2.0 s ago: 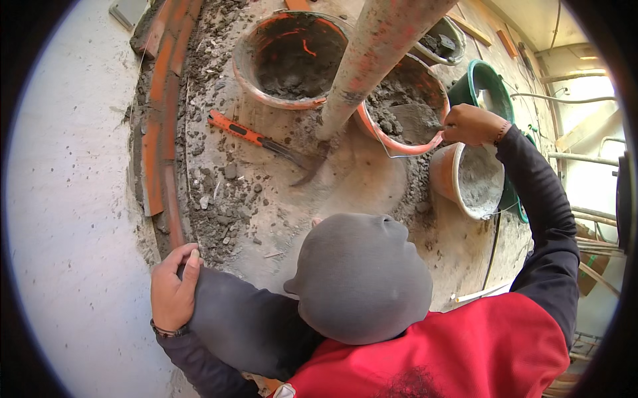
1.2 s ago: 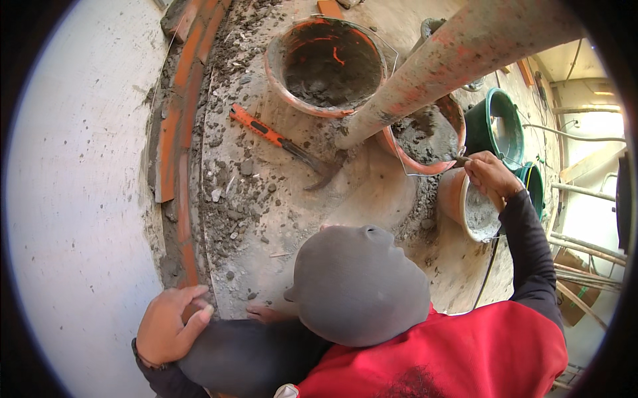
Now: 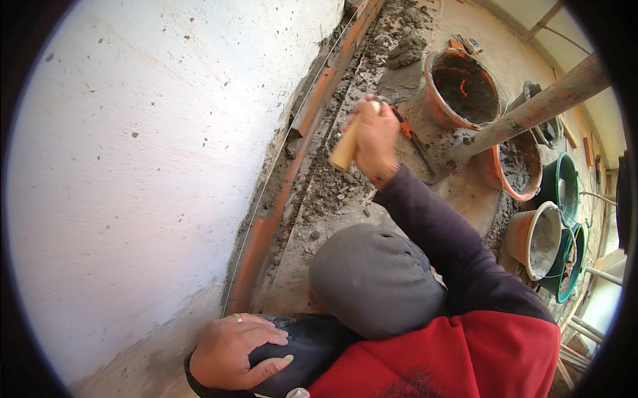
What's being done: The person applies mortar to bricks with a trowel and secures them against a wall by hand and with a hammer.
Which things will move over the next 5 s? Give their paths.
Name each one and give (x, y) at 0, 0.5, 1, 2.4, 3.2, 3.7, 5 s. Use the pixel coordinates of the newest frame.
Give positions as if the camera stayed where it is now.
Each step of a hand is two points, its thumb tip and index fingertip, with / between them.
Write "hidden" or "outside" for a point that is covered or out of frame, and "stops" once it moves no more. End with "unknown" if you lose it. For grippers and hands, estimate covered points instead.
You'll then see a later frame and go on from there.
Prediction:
steel trowel with wooden handle: (391, 88) (373, 87) (339, 93) (387, 66) (333, 90) (362, 92) (318, 111)
left hand: (288, 362)/(280, 343) (293, 347)/(290, 327) (291, 328)/(288, 311) (292, 314)/(289, 300) (297, 311)/(292, 297) (302, 305)/(294, 291) (304, 321)/(298, 301)
right hand: (360, 100)/(362, 98) (351, 101)/(352, 101) (314, 117)/(315, 118) (365, 83)/(363, 86) (345, 102)/(341, 116) (376, 102)/(374, 120) (335, 124)/(335, 145)

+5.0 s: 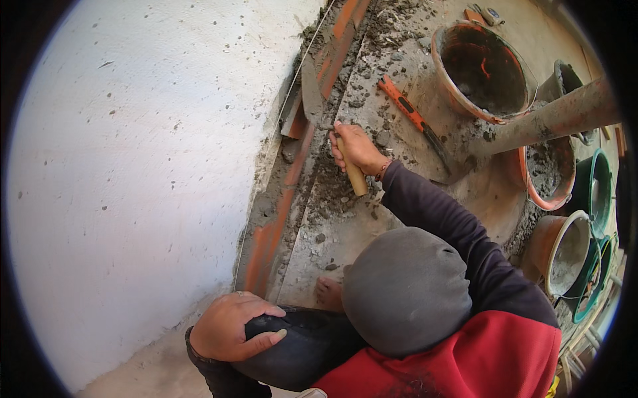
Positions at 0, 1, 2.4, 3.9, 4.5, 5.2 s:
steel trowel with wooden handle: (315, 109) (371, 40) (367, 34) (356, 59) (332, 109) (408, 100)
left hand: (280, 338)/(280, 316) (291, 334)/(290, 310) (296, 332)/(294, 309) (276, 332)/(279, 312) (271, 330)/(275, 314) (273, 338)/(273, 320)
right hand: (335, 121)/(337, 144) (392, 39)/(407, 43) (387, 47)/(388, 50) (348, 89)/(357, 87) (323, 146)/(332, 144) (359, 121)/(361, 120)

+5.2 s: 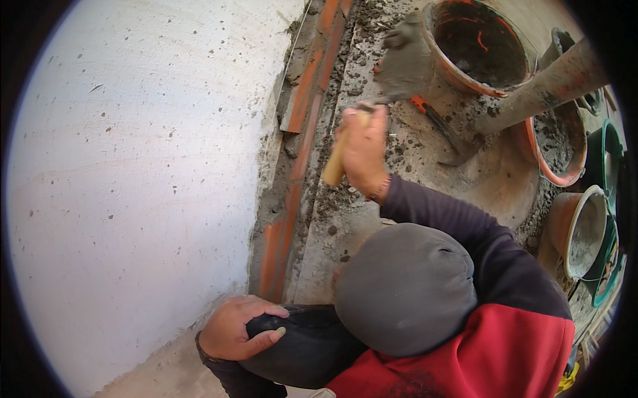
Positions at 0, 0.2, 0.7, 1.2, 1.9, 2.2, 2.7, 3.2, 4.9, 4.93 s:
steel trowel with wooden handle: (397, 82) (326, 86) (323, 95) (328, 81) (347, 60) (349, 64) (347, 25) outside (317, 108) (316, 111)
right hand: (349, 110)/(352, 109) (309, 125)/(312, 126) (306, 131)/(308, 132) (316, 116)/(319, 117) (373, 60)/(389, 61) (380, 61)/(393, 71) (365, 14)/(385, 14) outside (335, 122)/(338, 142) (335, 124)/(339, 144)

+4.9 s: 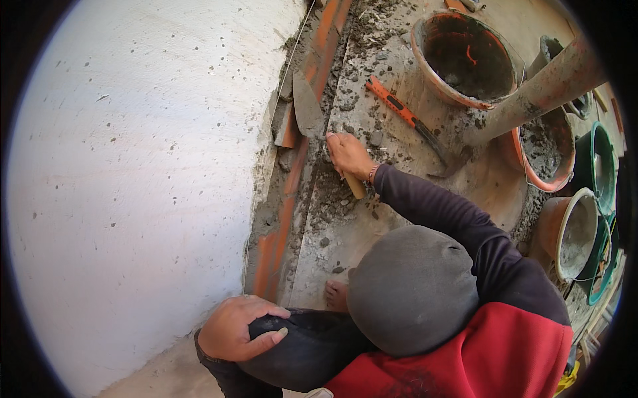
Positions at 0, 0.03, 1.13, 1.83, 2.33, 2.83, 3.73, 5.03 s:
steel trowel with wooden handle: (312, 121) (311, 124) (340, 82) (336, 45) (351, 11) (348, 28) (340, 50) (577, 177)
left hand: (281, 335)/(285, 316) (280, 335)/(284, 316) (287, 336)/(289, 315) (287, 340)/(291, 317) (286, 340)/(291, 317) (286, 339)/(291, 316) (284, 335)/(289, 317) (400, 191)/(381, 188)
right hand: (329, 135)/(332, 155) (329, 138)/(333, 157) (364, 75)/(384, 77) (358, 32)/(371, 29) (370, 3)/outside (372, 32)/(376, 37) (354, 57)/(359, 76) (575, 219)/(579, 212)

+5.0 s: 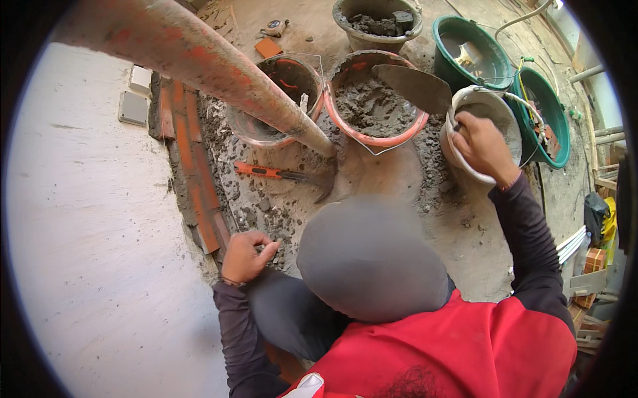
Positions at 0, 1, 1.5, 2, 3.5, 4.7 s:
steel trowel with wooden handle: (429, 98) (412, 73) (402, 101) (432, 138) (194, 185) (202, 170)
left hand: (275, 243)/(267, 248) (340, 227)/(367, 209) (324, 238)/(356, 216) (288, 265)/(318, 230) (257, 320)/(263, 289) (254, 318)/(263, 288)
right hand: (456, 132)/(458, 122) (442, 88)/(440, 83) (431, 95)/(437, 93) (466, 148)/(474, 147) (202, 193)/(205, 201) (214, 169)/(218, 182)

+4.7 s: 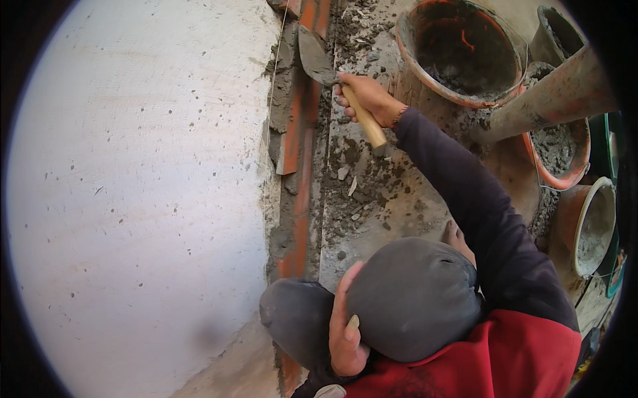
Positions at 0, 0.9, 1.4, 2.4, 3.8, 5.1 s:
steel trowel with wooden handle: (323, 70) (304, 146) (301, 163) (376, 58) (370, 55) (316, 140)
right hand: (339, 76)/(337, 93) (325, 158)/(330, 175) (326, 171)/(331, 187) (337, 75)/(343, 68) (341, 91)/(343, 92) (319, 183)/(326, 182)

